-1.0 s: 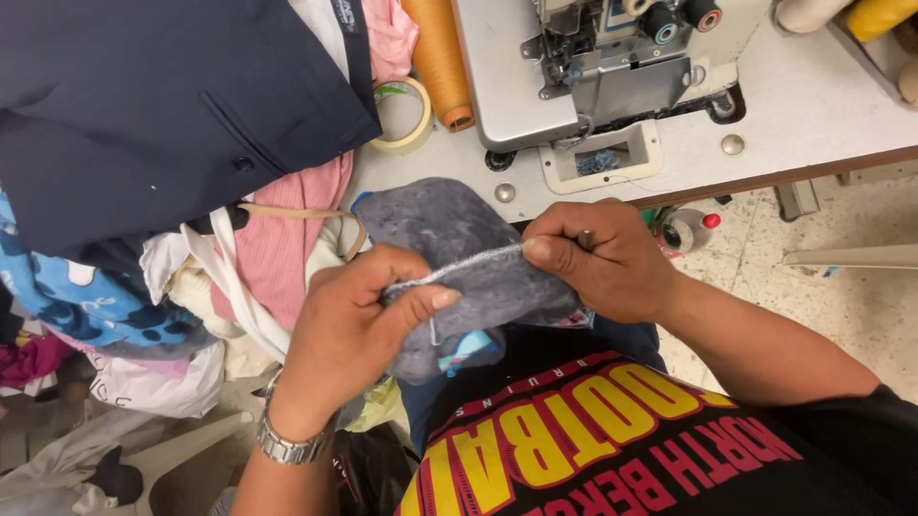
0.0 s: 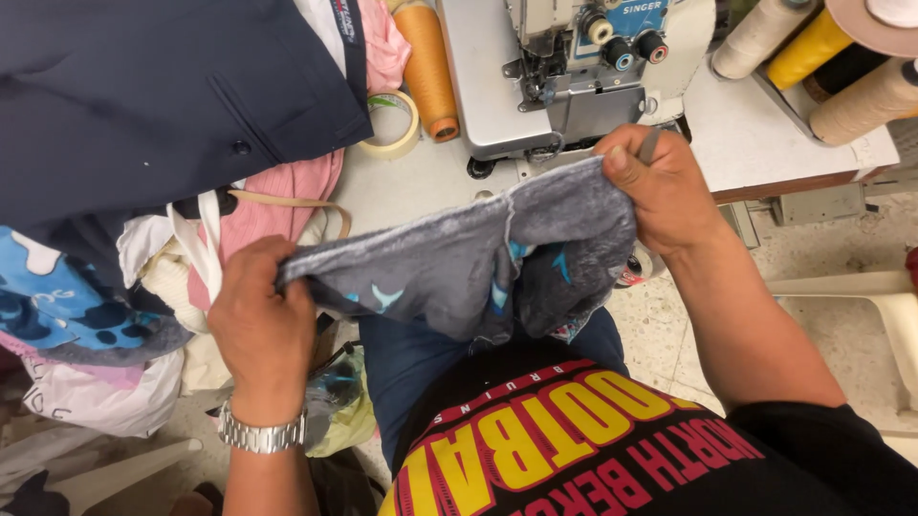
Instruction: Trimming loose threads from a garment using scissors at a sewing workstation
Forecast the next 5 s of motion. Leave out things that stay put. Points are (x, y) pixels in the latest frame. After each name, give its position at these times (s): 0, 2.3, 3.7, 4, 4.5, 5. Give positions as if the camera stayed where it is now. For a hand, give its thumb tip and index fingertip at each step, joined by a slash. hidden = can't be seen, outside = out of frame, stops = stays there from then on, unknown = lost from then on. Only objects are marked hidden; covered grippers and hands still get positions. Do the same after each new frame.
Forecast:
gray fleece shark-print garment: (480, 258) (510, 316) (400, 411) (336, 417) (431, 368) (405, 408)
left hand: (288, 268)/(294, 250) (360, 377)/(357, 377) outside/(345, 501) outside (389, 490)/(382, 484) (387, 505)/(376, 489)

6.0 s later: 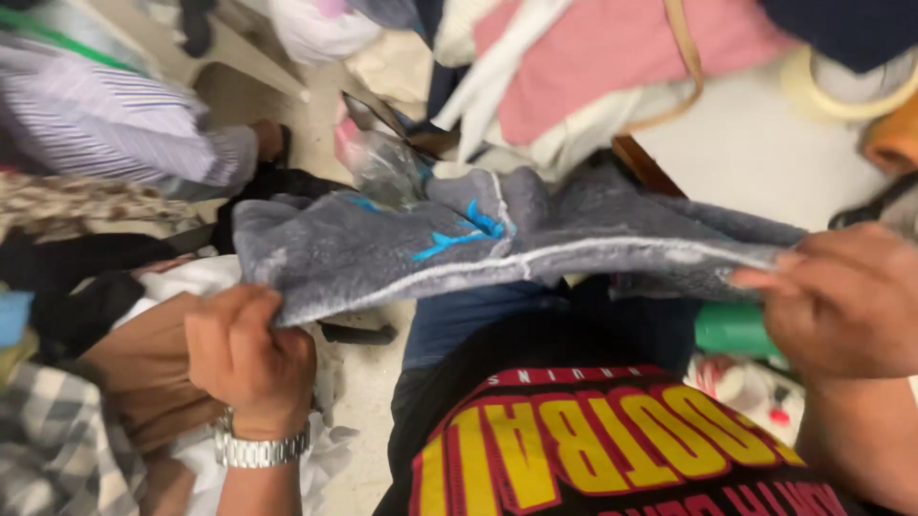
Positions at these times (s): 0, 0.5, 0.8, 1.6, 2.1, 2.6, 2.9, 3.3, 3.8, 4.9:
gray fleece shark-print garment: (502, 236) (564, 293) (595, 301) (635, 305) (651, 307) (691, 318) (712, 332) (719, 332) (681, 302) (647, 300)
left hand: (245, 320)/(277, 296) (417, 355)/(428, 361) (469, 353)/(480, 337) (560, 343)/(564, 332) (633, 374)/(632, 364) (691, 367)/(688, 368) (709, 381)/(711, 382) (686, 375)/(696, 379) (667, 330)/(671, 342) (621, 336)/(622, 338)
right hand: (724, 261)/(767, 266) (714, 391)/(697, 395) (783, 414)/(770, 424) (728, 425)/(733, 423) (656, 394)/(662, 381) (687, 385)/(690, 384) (700, 404)/(702, 406) (745, 410)/(745, 405) (659, 363)/(649, 342) (634, 366)/(631, 364)

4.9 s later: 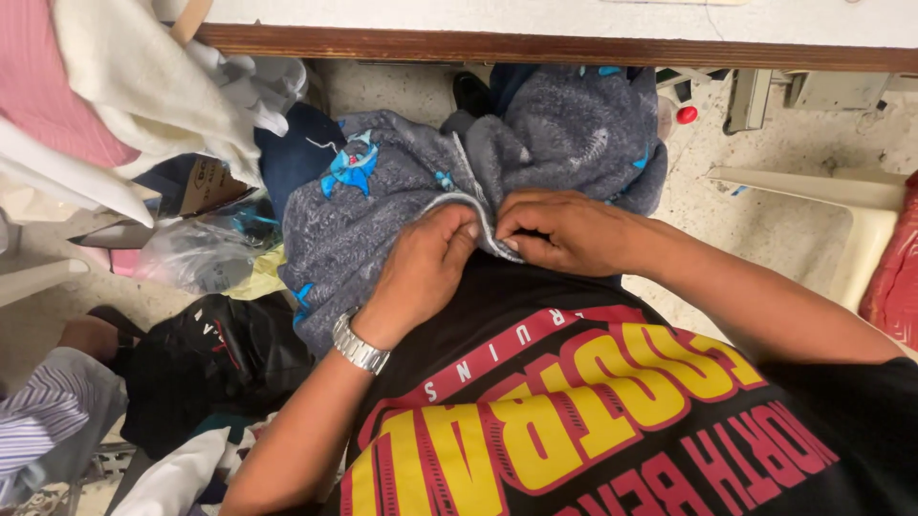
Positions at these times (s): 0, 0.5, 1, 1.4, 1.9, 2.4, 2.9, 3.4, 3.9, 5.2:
gray fleece shark-print garment: (459, 172) (466, 174) (468, 164) (472, 159) (502, 162) (591, 149) (630, 141) (608, 141) (597, 132) (554, 135)
blue and gray scissors: outside outside outside outside outside outside outside (822, 188) (686, 270) (649, 185)
left hand: (473, 226)/(480, 225) (462, 219)/(470, 222) (481, 213)/(475, 219) (478, 209)/(469, 219) (462, 210)/(436, 164) (594, 212)/(575, 164) (592, 177)/(571, 157) (586, 183)/(561, 184) (572, 183)/(555, 167) (533, 169)/(512, 153)
right hand: (505, 245)/(503, 243) (500, 246)/(483, 224) (491, 235)/(494, 227) (501, 240)/(506, 237) (537, 218)/(536, 213) (645, 213)/(639, 209) outside unknown

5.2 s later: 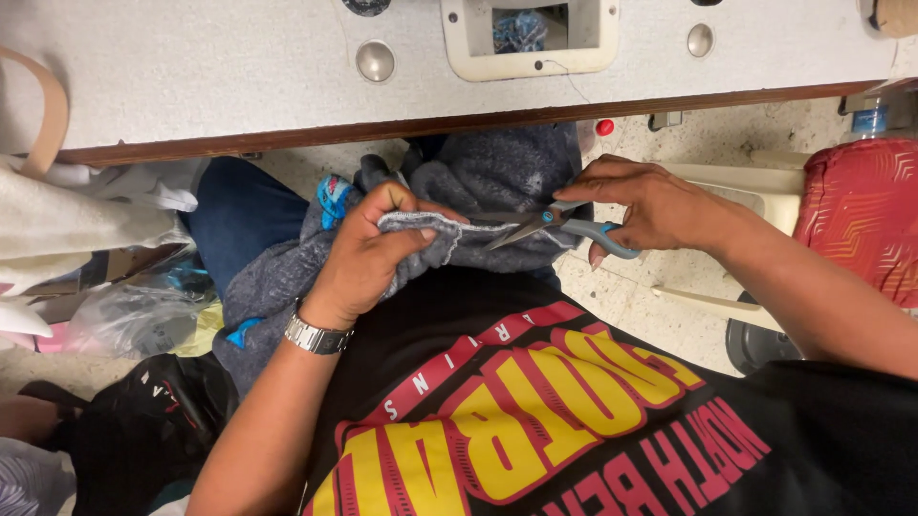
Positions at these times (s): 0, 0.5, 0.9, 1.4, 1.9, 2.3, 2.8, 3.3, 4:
blue and gray scissors: (559, 222) (564, 231) (565, 235) (562, 239) (559, 249) (561, 256) (561, 253) (558, 253) (548, 255)
left hand: (438, 233)/(414, 222) (435, 224)/(414, 212) (437, 223)/(414, 210) (437, 223)/(414, 215) (434, 223)/(415, 218) (433, 221)/(414, 216) (443, 226)/(419, 219) (453, 230)/(425, 229) (456, 237)/(427, 232)
right hand: (589, 262)/(558, 197) (590, 275)/(570, 216) (584, 277)/(572, 222) (580, 287)/(567, 229) (579, 294)/(562, 232) (574, 302)/(561, 243) (573, 299)/(564, 242) (573, 293)/(560, 242) (565, 296)/(547, 241)

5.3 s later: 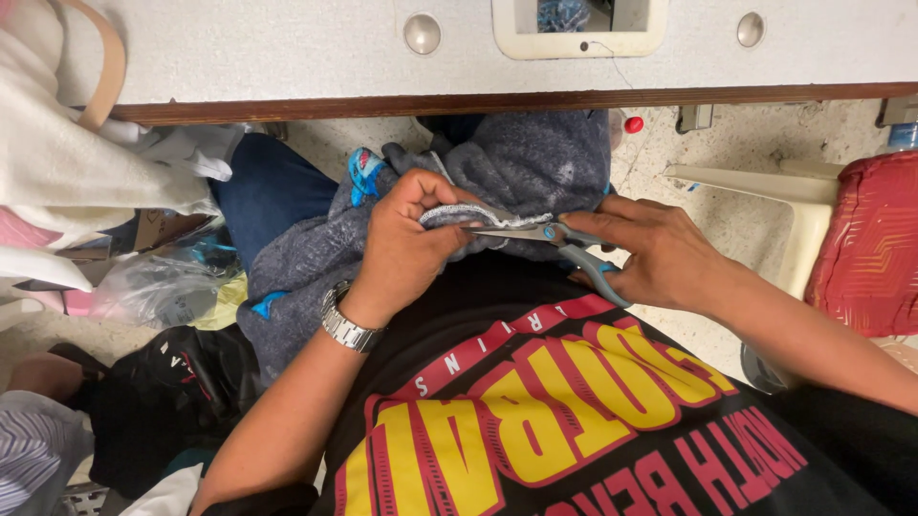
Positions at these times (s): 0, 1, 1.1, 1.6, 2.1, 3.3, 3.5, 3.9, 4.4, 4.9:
gray fleece shark-print garment: (485, 186) (482, 190) (485, 190) (482, 190) (491, 195) (436, 206) stops
blue and gray scissors: (559, 236) (565, 243) (562, 241) (564, 246) (566, 247) (564, 251) (557, 249) (548, 250) (545, 254) (554, 262)
left hand: (485, 227)/(455, 201) (494, 236)/(464, 194) (493, 237)/(463, 192) (496, 244)/(472, 194) (492, 255)/(481, 183) (446, 263)/(440, 247) (442, 265)/(440, 244) (448, 267)/(437, 237) (446, 270)/(435, 244) (449, 269)/(433, 244)
right hand: (573, 273)/(562, 221) (577, 275)/(562, 231) (575, 273)/(559, 228) (581, 280)/(565, 236) (584, 279)/(567, 239) (584, 277)/(567, 239) (578, 275)/(560, 235) (570, 277)/(548, 239) (570, 276)/(547, 237) (579, 277)/(557, 246)

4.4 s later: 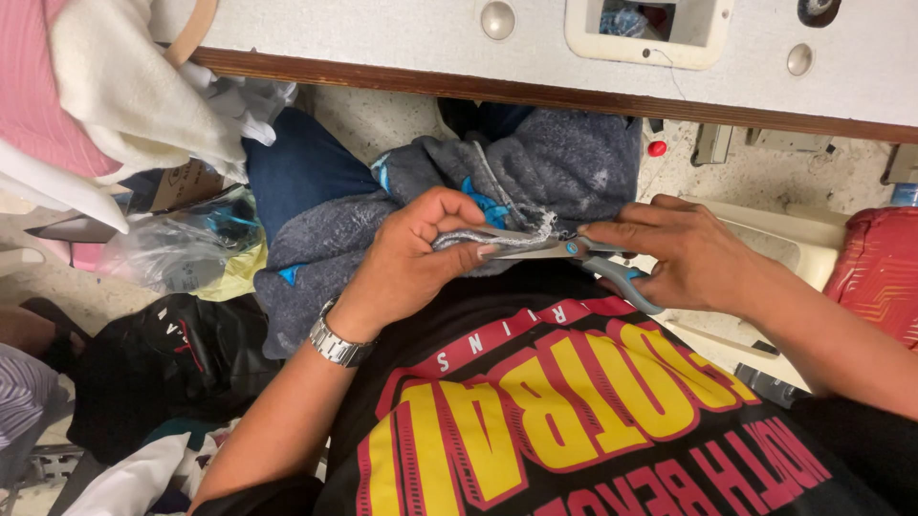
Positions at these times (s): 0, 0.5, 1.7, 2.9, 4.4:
gray fleece shark-print garment: (485, 189) (487, 187) (486, 182) (507, 197) (519, 187)
blue and gray scissors: (579, 249) (588, 258) (560, 249) (662, 218) hidden
left hand: (488, 250)/(481, 224) (493, 249)/(481, 222) (501, 258)/(474, 198) (469, 256)/(459, 216) (472, 214)/(473, 230)
right hand: (602, 275)/(584, 233) (611, 275)/(594, 242) (616, 264)/(566, 227) (658, 282)/(663, 199) (864, 203)/(855, 206)

